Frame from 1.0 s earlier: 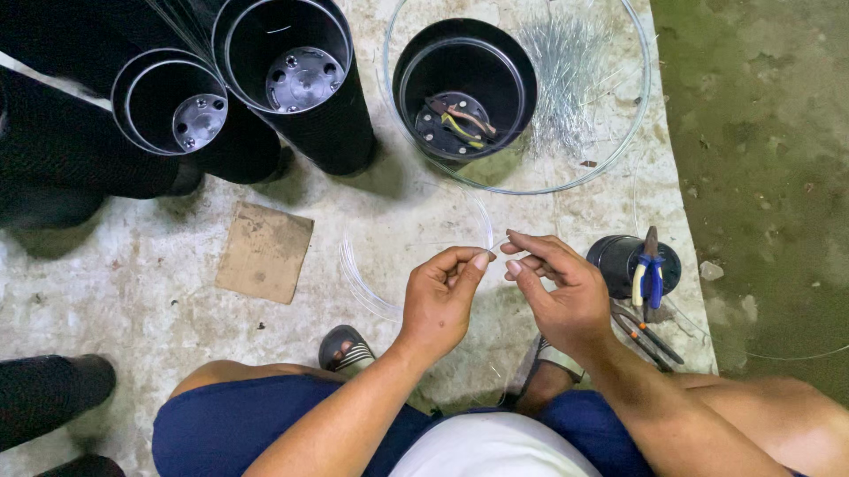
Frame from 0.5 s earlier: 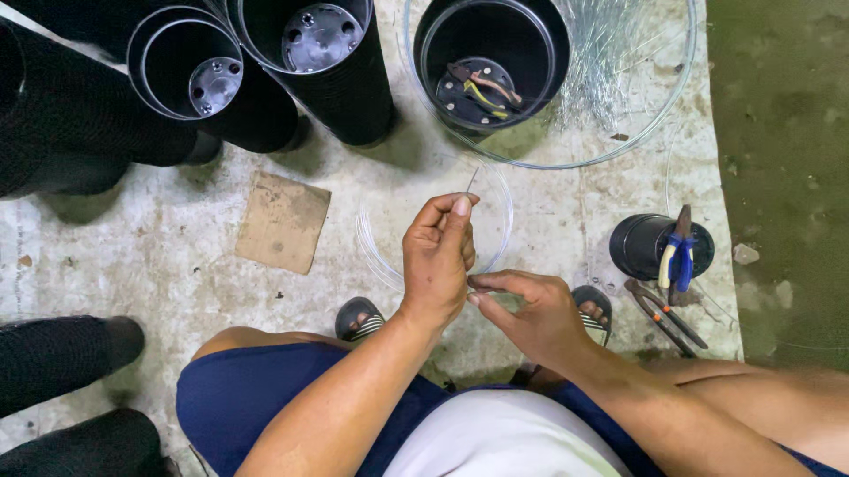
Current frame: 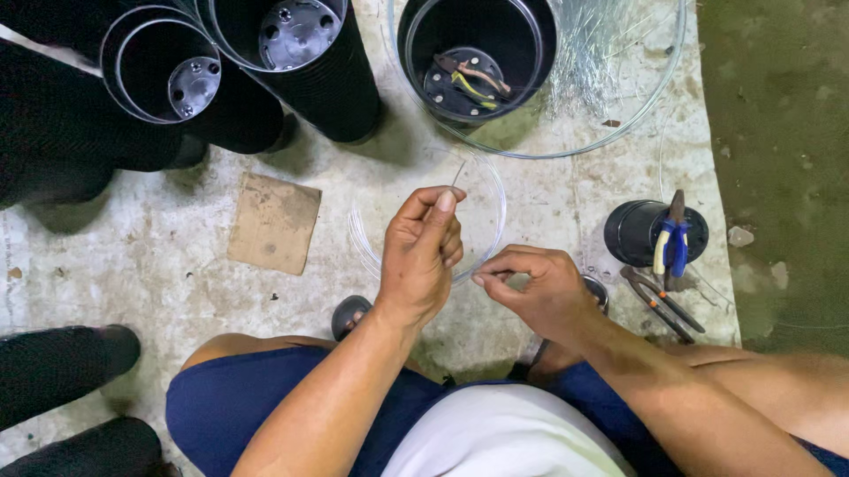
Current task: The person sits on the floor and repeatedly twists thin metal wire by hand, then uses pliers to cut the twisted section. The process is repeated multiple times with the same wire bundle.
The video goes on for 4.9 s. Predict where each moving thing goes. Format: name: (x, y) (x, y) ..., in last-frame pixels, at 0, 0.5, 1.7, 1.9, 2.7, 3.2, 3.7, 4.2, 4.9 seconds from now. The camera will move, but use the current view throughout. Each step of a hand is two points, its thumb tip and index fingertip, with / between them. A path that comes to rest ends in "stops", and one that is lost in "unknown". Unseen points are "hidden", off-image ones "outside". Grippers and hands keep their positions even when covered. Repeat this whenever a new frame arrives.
thin metal wire strand: (460, 276) (479, 257) (482, 229) (478, 192) (485, 225) (486, 215) (510, 236) (509, 253) (519, 249)
left hand: (446, 199)/(459, 200) (358, 208)/(374, 206) (361, 185)/(372, 182) (389, 182)/(370, 165) (514, 250)/(517, 246) (509, 244)/(511, 242) (512, 252)/(511, 248) (510, 255)/(503, 278) (518, 268)/(516, 266)
right hand: (483, 284)/(482, 277) (554, 275)/(559, 267) (571, 250)/(573, 248) (565, 234)/(564, 236) (524, 257)/(518, 256) (527, 253)/(522, 255) (523, 253)/(517, 253) (525, 283)/(526, 268) (542, 266)/(537, 278)

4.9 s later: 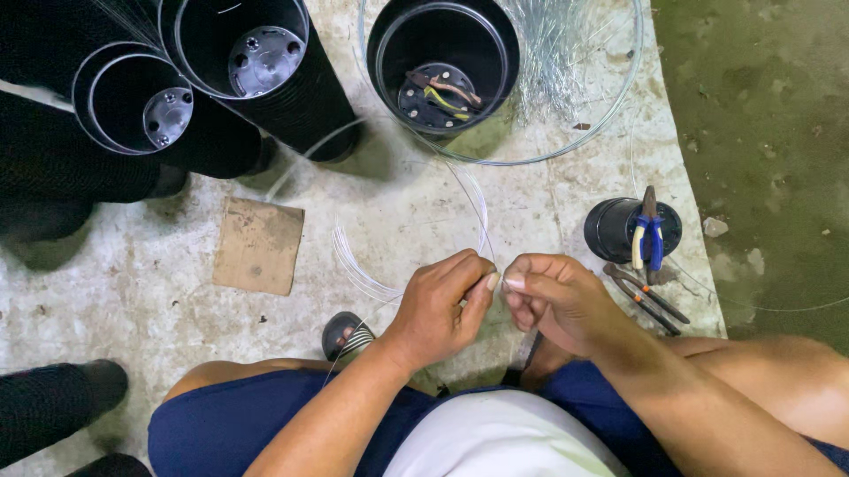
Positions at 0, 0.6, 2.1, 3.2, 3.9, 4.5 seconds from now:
thin metal wire strand: (494, 262) (490, 275) (491, 285) (508, 246) (491, 219) (460, 195)
left hand: (491, 282)/(488, 280) (492, 282)/(486, 301) (488, 297)/(488, 311) (491, 259)/(495, 249) (471, 238)/(482, 227) (448, 219)/(457, 207)
right hand: (519, 277)/(515, 289) (513, 336)/(507, 295) (509, 322)/(502, 301) (533, 245)/(525, 244) (547, 190)/(534, 186) (519, 130)/(517, 123)

